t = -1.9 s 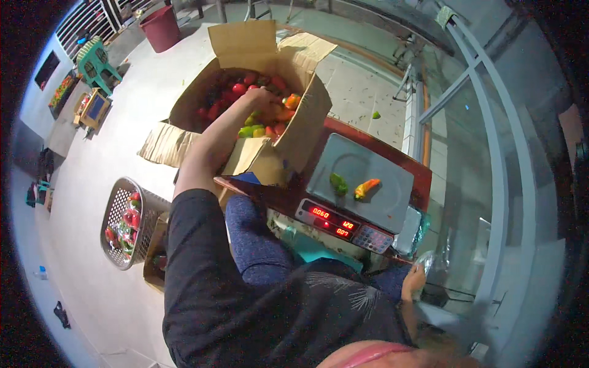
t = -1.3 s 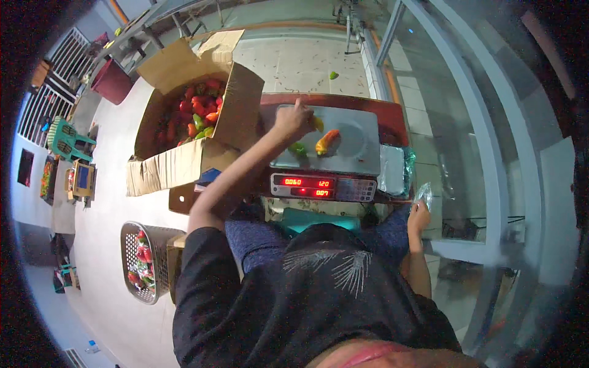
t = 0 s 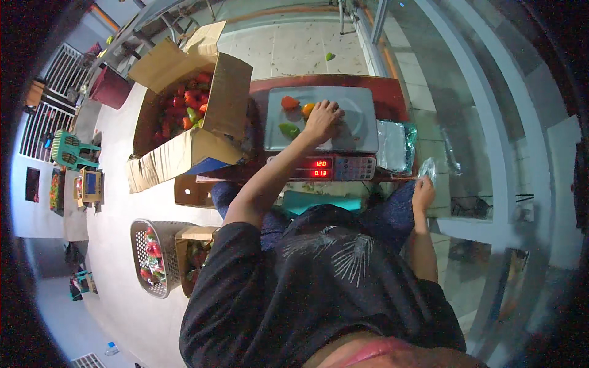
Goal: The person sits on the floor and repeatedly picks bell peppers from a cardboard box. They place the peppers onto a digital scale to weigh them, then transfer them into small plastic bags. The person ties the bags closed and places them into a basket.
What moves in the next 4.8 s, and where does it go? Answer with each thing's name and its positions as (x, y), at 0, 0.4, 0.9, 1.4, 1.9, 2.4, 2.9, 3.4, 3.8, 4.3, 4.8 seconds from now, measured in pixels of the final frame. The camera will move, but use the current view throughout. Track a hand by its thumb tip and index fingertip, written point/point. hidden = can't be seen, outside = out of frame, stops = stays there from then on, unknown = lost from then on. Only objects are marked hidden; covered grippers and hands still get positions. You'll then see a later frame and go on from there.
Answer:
clear plastic bag: (427, 170) (427, 170) (427, 171) (428, 170) (427, 169) (426, 174) (429, 172) (431, 179) (426, 174) (426, 173) (414, 147)
slim dark green pepper: (289, 130) (289, 130) (297, 126) (305, 123) stops
small red pepper: hidden hidden hidden hidden hidden hidden hidden hidden (161, 72) (235, 87) (319, 116)
left hand: (336, 126)/(340, 113) (287, 105)/(280, 95) (306, 94)/(307, 95) (296, 93)/(299, 90) (253, 125)/(262, 119) (248, 127)/(254, 119) (189, 124)/(190, 121) (198, 98)/(200, 88) (168, 75)/(169, 71) (325, 115)/(320, 108) (285, 119)/(286, 113)
right hand: (421, 179)/(423, 180) (420, 179)/(422, 180) (420, 180)/(422, 179) (421, 178)/(424, 178) (421, 180)/(423, 180) (422, 183)/(424, 179) (421, 182)/(423, 179) (423, 185)/(427, 184) (418, 181)/(423, 175) (419, 182)/(420, 182) (414, 167)/(419, 156)

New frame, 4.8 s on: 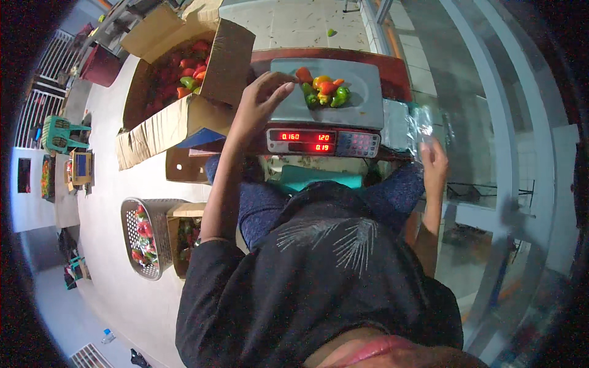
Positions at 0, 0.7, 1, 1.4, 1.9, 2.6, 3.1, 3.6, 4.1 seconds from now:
clear plastic bag: (421, 127) (312, 152) (286, 146) (302, 164) (300, 144) (305, 117) (285, 139) (284, 133) (285, 129)
slim dark green pepper: (310, 96) (310, 96) (310, 96) (310, 96) (303, 90) hidden hidden (286, 135) hidden
long orange-yellow pepper: (329, 93) (329, 93) (329, 93) (329, 93) (329, 93) (329, 93) (329, 93) (321, 96) (335, 77)
small red pepper: (326, 87) (326, 87) (326, 87) (326, 87) (326, 87) (326, 87) (326, 87) (323, 87) (338, 76)
left hand: (293, 87)/(294, 81) (304, 141)/(306, 127) (264, 153)/(264, 142) (279, 160)/(279, 147) (281, 146)/(278, 134) (294, 128)/(290, 118) (269, 126)/(270, 130) (263, 127)/(264, 130) (267, 116)/(269, 121)
right hand: (421, 147)/(425, 136) (337, 166)/(316, 150) (342, 100)/(337, 84) (312, 107)/(307, 90) (308, 100)/(302, 92) (313, 131)/(311, 121) (322, 115)/(321, 101) (328, 100)/(322, 93) (329, 88)/(329, 71)

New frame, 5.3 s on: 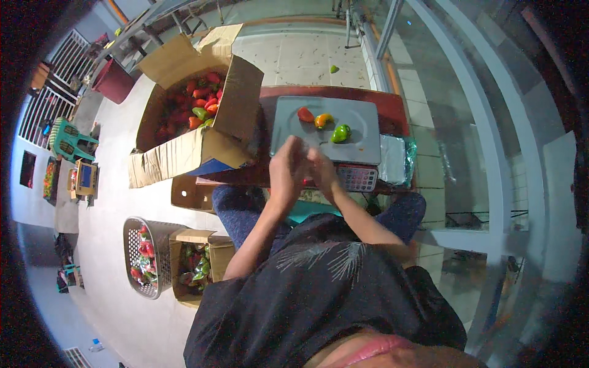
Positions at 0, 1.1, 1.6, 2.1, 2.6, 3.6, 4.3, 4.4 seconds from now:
clear plastic bag: (306, 161) (307, 134) (294, 137) (291, 135) (297, 133) (293, 132) (293, 137) (296, 138)
small yellow-orange pepper: (323, 120) (323, 120) (323, 120) (328, 115) (333, 111) (301, 134) hidden hidden
round green pepper: (341, 133) (340, 135) (301, 126) hidden hidden (292, 143) hidden hidden
left hand: (304, 153)/(300, 148) (291, 109)/(289, 112) (282, 113)/(278, 114) (271, 124)/(269, 125) (276, 120)/(271, 121) (277, 115)/(274, 118) (283, 111)/(278, 111) (287, 111)/(282, 109)
right hand: (305, 158)/(301, 156) (345, 137)/(341, 123) (297, 135)/(298, 122) (305, 122)/(297, 113) (335, 116)/(334, 105) (306, 105)/(303, 99) (299, 122)/(295, 108) (300, 119)/(297, 109)

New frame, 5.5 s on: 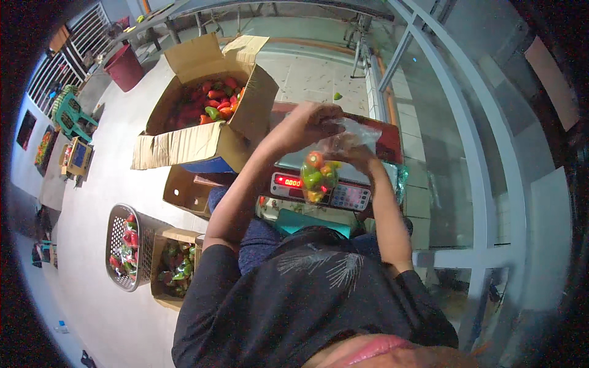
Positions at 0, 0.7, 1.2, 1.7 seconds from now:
clear plastic bag: (327, 164) (340, 154) (334, 161) (326, 161)
round green pepper: (313, 179) (348, 176) (334, 179) (327, 176)
left hand: (337, 125)/(337, 121) (345, 152)/(351, 159) (331, 158)/(333, 166) (315, 161)/(324, 153)
right hand: (330, 155)/(327, 142) (366, 95)/(363, 92) (378, 108)/(381, 109) (363, 136)/(368, 130)

